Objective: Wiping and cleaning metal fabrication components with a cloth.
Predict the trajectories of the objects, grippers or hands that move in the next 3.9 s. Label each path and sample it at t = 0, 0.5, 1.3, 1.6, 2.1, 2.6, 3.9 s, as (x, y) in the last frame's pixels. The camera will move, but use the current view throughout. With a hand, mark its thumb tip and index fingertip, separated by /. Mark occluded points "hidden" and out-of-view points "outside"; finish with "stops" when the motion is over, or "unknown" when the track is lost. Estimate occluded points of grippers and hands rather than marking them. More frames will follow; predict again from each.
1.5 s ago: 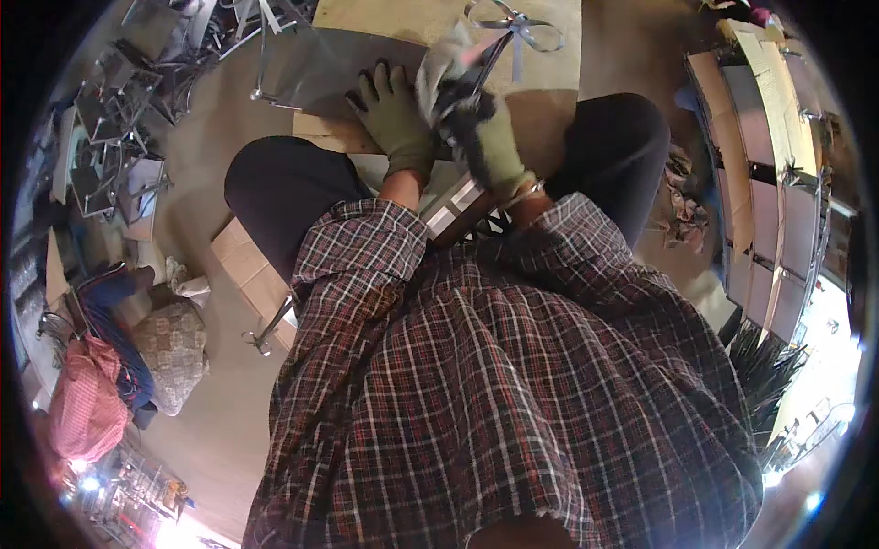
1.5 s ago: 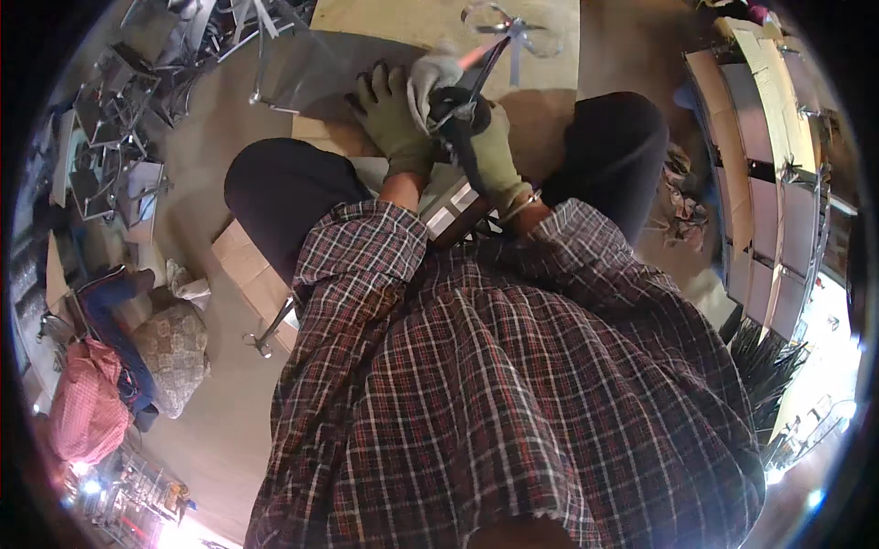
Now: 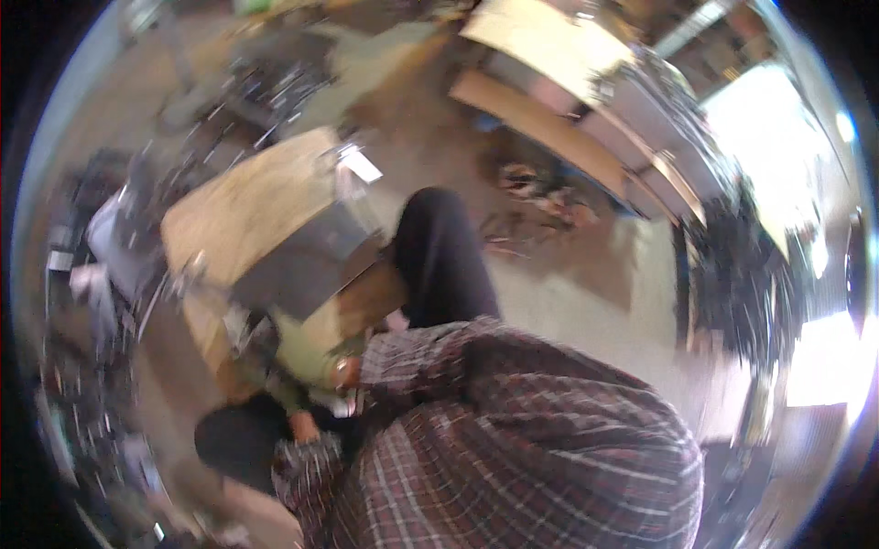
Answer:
grey wiping cloth: (244, 334) (212, 334) (229, 329) (210, 317) (216, 318) (233, 324) (265, 325)
left hand: (280, 347)/(262, 341) (262, 355)/(249, 350) (264, 334)/(250, 330) (257, 345)/(243, 342) (256, 341)/(242, 339) (257, 341)/(256, 334) (224, 327)/(214, 313)
right hand: (269, 344)/(272, 334) (234, 347)/(225, 338) (237, 318)/(226, 317) (221, 327)/(215, 320) (221, 322)/(216, 311) (245, 327)/(245, 313) (254, 303)/(242, 308)

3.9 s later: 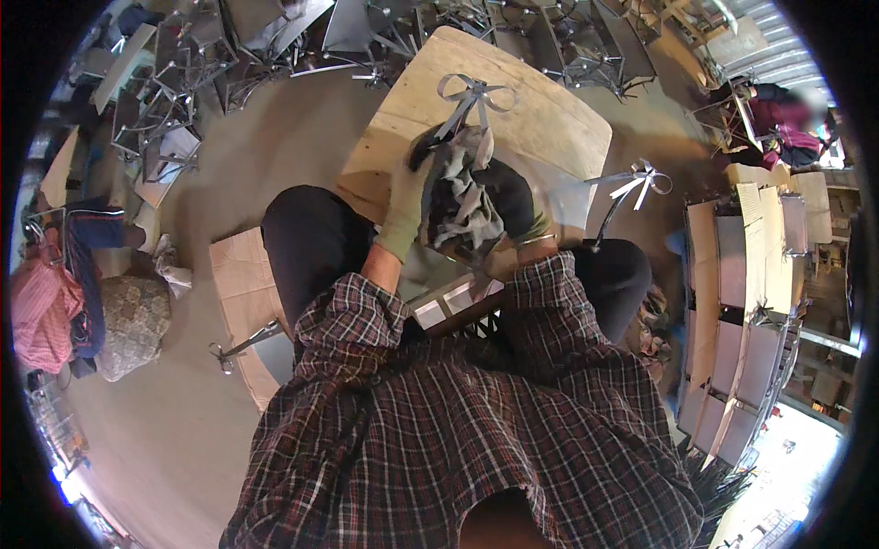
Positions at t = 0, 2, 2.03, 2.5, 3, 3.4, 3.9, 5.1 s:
grey wiping cloth: (464, 192) (446, 156) (453, 153) (440, 155) (459, 149) (449, 153) (510, 195) (456, 146)
left hand: (434, 153)/(433, 135) (402, 110)/(406, 101) (403, 110)/(407, 99) (388, 114)/(394, 99) (399, 117)/(405, 109) (418, 117)/(423, 108) (414, 131)/(425, 130) (396, 119)/(399, 88)
right hand: (482, 170)/(465, 160) (495, 105)/(491, 85) (493, 108)/(488, 90) (479, 113)/(476, 101) (491, 104)/(476, 98) (468, 104)/(457, 98) (542, 182)/(543, 176) (522, 124)/(519, 115)

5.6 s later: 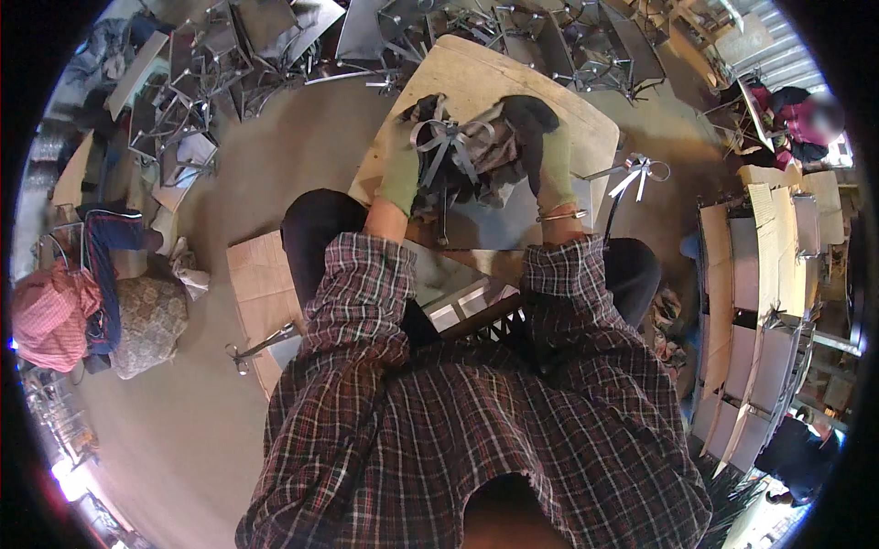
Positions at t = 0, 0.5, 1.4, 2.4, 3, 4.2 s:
grey wiping cloth: (470, 154) (484, 148) (452, 217) (428, 195) (416, 203) (407, 161)
metal shelf with bow-topped brackets: (501, 220) (501, 220) (534, 223) (531, 214) (504, 221) (503, 235)
left hand: (424, 105)/(437, 99) (431, 107)/(445, 100) (379, 145)/(394, 137) (387, 132)/(393, 125) (369, 158)/(377, 149) (337, 144)/(345, 112)
right hand: (516, 107)/(510, 101) (515, 113)/(507, 96) (474, 140)/(467, 139) (460, 154)/(455, 146) (468, 156)/(462, 155) (469, 122)/(463, 112)

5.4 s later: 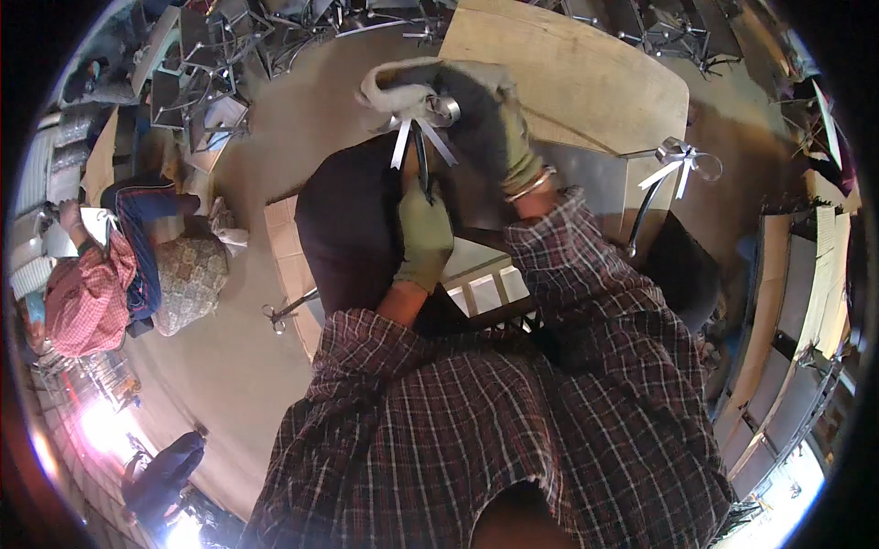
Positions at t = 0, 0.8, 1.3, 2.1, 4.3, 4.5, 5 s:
grey wiping cloth: (419, 89) (489, 91) (443, 85) (479, 92) (439, 61) (393, 94) (417, 101)
metal shelf with bow-topped brackets: (536, 185) (551, 186) (553, 188) (547, 183) (543, 183) (526, 186) (522, 188)
left hand: (436, 180)/(427, 159) (445, 183)/(439, 171) (444, 192)/(439, 174) (444, 182)/(436, 163) (458, 164)/(452, 166) (450, 168)/(446, 167) (442, 172)/(435, 151)
right hand: (443, 115)/(434, 84) (453, 123)/(445, 98) (457, 129)/(452, 99) (463, 116)/(453, 96) (422, 115)/(397, 115) (411, 112)/(387, 111) (467, 70)/(461, 37)

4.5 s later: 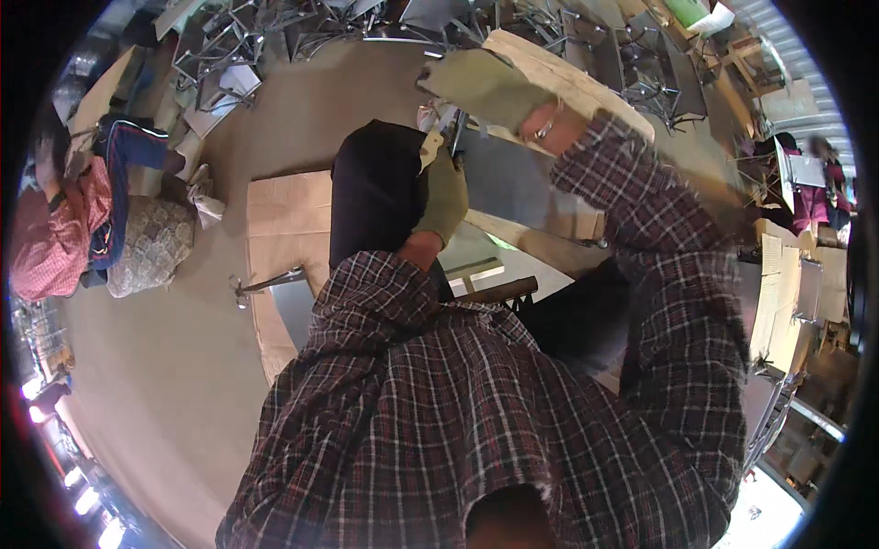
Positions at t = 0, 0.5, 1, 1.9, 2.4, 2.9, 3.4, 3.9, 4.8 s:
grey wiping cloth: (437, 80) (450, 92) (491, 116) (528, 158) (532, 143) (525, 150) (565, 180) (588, 190) (584, 175)
metal shelf with bow-topped brackets: (519, 181) (517, 182) (534, 181) (533, 194) (533, 199) (523, 192) (527, 188) (537, 188) (538, 187)
left hand: (457, 157)/(453, 156) (451, 158)/(448, 140) (455, 162)/(447, 133) (459, 156)/(452, 155) (453, 157)/(448, 154) (449, 158)/(442, 153) (472, 157)/(465, 157) (472, 157)/(468, 158) (479, 157)/(473, 155)
right hand: (448, 97)/(427, 92) (499, 76)/(497, 51) (461, 121)/(467, 98) (470, 182)/(473, 169) (488, 180)/(490, 162) (491, 198)/(496, 180) (545, 204)/(547, 194) (539, 205)/(563, 196) (556, 206)/(560, 189)

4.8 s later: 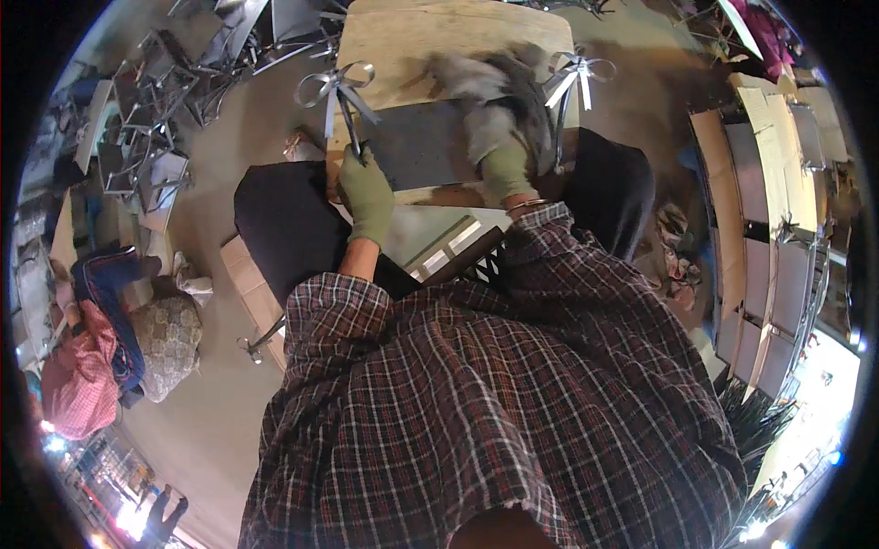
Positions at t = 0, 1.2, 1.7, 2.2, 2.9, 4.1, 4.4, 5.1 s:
grey wiping cloth: (494, 99) (524, 135) (545, 126) (580, 77) (545, 103) (722, 181) (578, 95) (629, 110)
metal shelf with bow-topped brackets: (442, 141) (425, 146) (442, 130) (639, 61) outside (500, 12) (522, 49) (545, 83)
left hand: (367, 147)/(364, 147) (336, 158)/(342, 158) (325, 140)/(344, 137) (491, 65)/(503, 51) (395, 40)/(421, 20) (491, 58)/(520, 43) (529, 114)/(535, 79) (515, 60)/(521, 85)
right hand: (482, 143)/(477, 126) (548, 159)/(554, 140) (579, 148)/(575, 131) (589, 125)/(613, 100) (650, 124)/(629, 82) (801, 230)/(803, 198) (576, 142)/(585, 86) (695, 106)/(663, 74)

